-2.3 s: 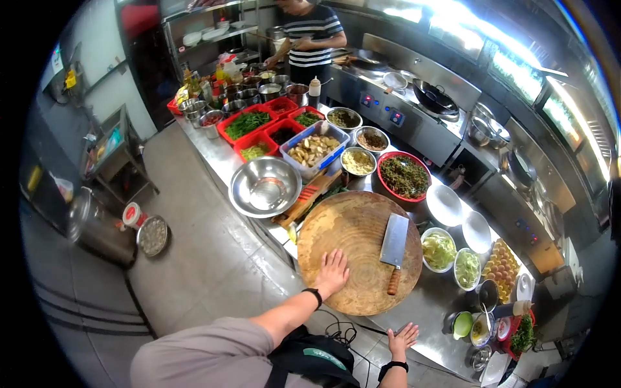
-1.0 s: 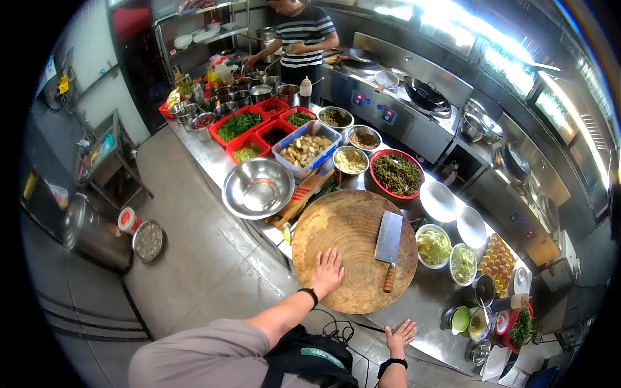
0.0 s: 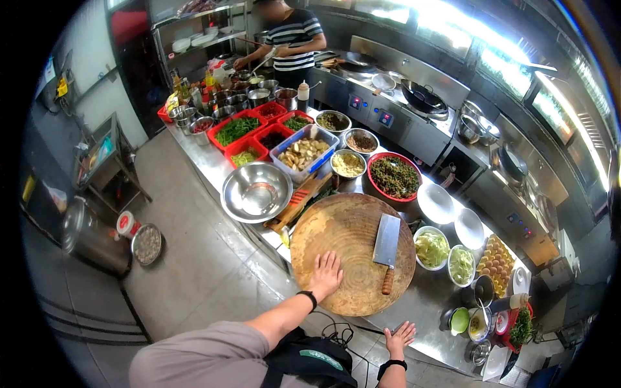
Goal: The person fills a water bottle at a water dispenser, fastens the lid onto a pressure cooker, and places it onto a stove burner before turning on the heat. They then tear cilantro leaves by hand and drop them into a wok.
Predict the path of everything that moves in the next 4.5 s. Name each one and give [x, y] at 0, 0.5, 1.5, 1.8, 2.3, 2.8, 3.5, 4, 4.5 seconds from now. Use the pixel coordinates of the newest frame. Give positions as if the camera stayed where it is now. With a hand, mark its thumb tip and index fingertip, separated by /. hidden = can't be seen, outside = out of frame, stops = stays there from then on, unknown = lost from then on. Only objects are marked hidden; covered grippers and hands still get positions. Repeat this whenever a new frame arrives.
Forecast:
right hand: [385, 332]/[410, 323] [385, 332]/[409, 323] [384, 331]/[409, 322] [384, 331]/[409, 323] [384, 331]/[409, 323] [384, 332]/[409, 323] [388, 331]/[411, 324] [391, 334]/[411, 325] outside

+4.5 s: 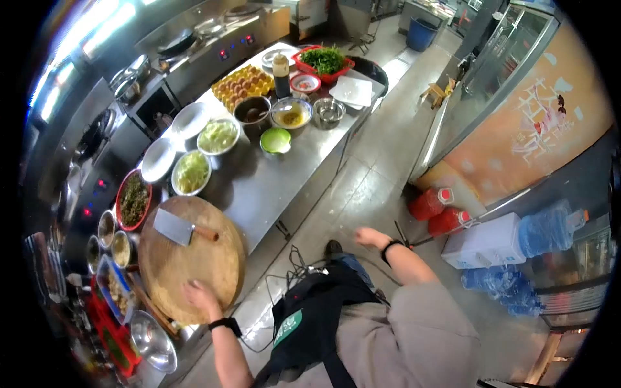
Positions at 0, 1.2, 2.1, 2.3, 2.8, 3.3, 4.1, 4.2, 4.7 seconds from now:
left hand: [196, 282]/[186, 282] [401, 168]/[395, 166] [416, 86]/[413, 87] [421, 71]/[418, 72] [409, 60]/[405, 62] [405, 38]/[402, 39] [385, 26]/[381, 28] [379, 27]/[376, 29] [350, 18]/[348, 21]
right hand: [354, 242]/[356, 240] [441, 192]/[440, 192] [432, 103]/[432, 104] [435, 92]/[434, 95] [440, 79]/[440, 81] [443, 69]/[443, 71] [411, 33]/[411, 34] [406, 30]/[405, 32] [374, 16]/[374, 17]

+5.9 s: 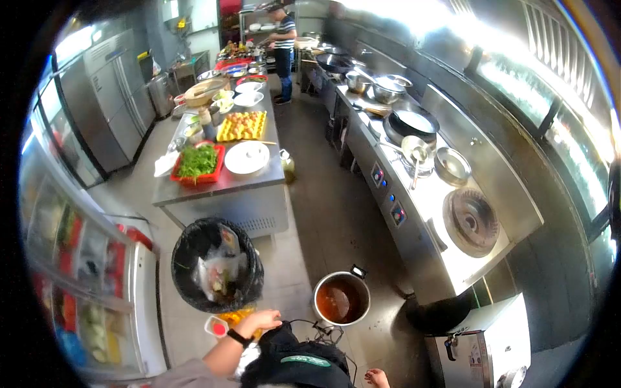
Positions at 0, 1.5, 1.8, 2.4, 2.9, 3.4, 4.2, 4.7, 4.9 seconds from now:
left hand: [281, 323]/[278, 318] outside outside unknown
right hand: [366, 371]/[370, 368] outside outside unknown

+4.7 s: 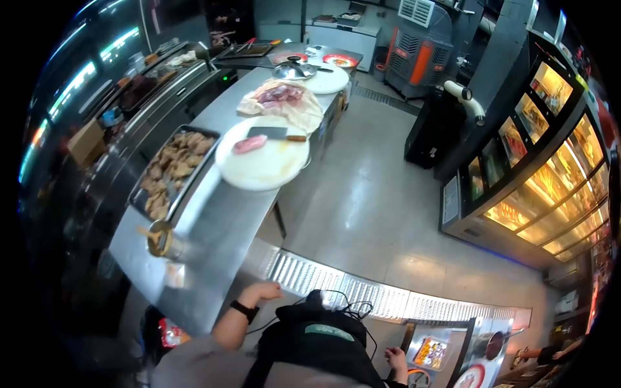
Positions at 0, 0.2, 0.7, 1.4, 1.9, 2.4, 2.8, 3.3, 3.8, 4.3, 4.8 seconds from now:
steel pressure cooker lid: [293, 71] [293, 71] [293, 71] [293, 71] [296, 68] [299, 55] [313, 56] [334, 114] [312, 295] outside hidden
left hand: [284, 295]/[280, 289] [317, 230]/[314, 224] [361, 152]/[356, 152] [335, 98]/[330, 101] [351, 107]/[347, 112] [367, 102]/[364, 110] [403, 133]/[400, 142] [445, 169]/[445, 179] [458, 264]/[458, 275] outside outside
right hand: [387, 350]/[387, 350] [407, 317]/[406, 316] [440, 193]/[440, 193] [339, 50]/[336, 47] [294, 60]/[289, 54] [299, 45]/[293, 41] [315, 40]/[306, 36] [336, 91]/[325, 87] [315, 279]/[301, 303] outside unknown

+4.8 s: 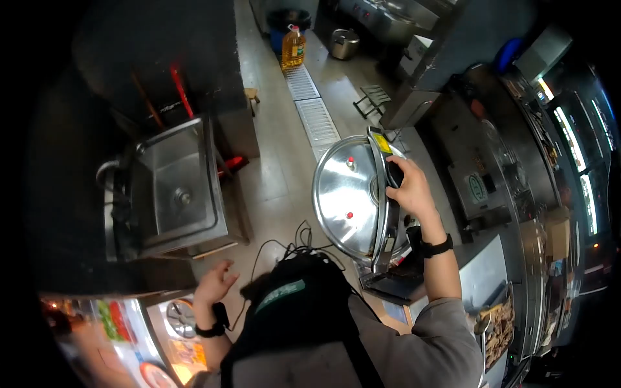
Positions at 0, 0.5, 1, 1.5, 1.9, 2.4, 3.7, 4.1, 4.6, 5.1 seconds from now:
steel pressure cooker lid: [365, 199] [346, 68] [362, 38] [358, 16] [357, 8] [360, 12] [350, 23] stops
left hand: [236, 276]/[230, 262] [260, 95]/[256, 95] [302, 28]/[300, 29] [304, 8]/[301, 10] outside outside [337, 11]/[337, 13] stops
right hand: [390, 188]/[391, 160] [361, 52]/[362, 43] [371, 30]/[375, 26] [362, 11]/[363, 7] [361, 5]/[361, 2] [361, 12]/[359, 10] [349, 25]/[347, 24] stops

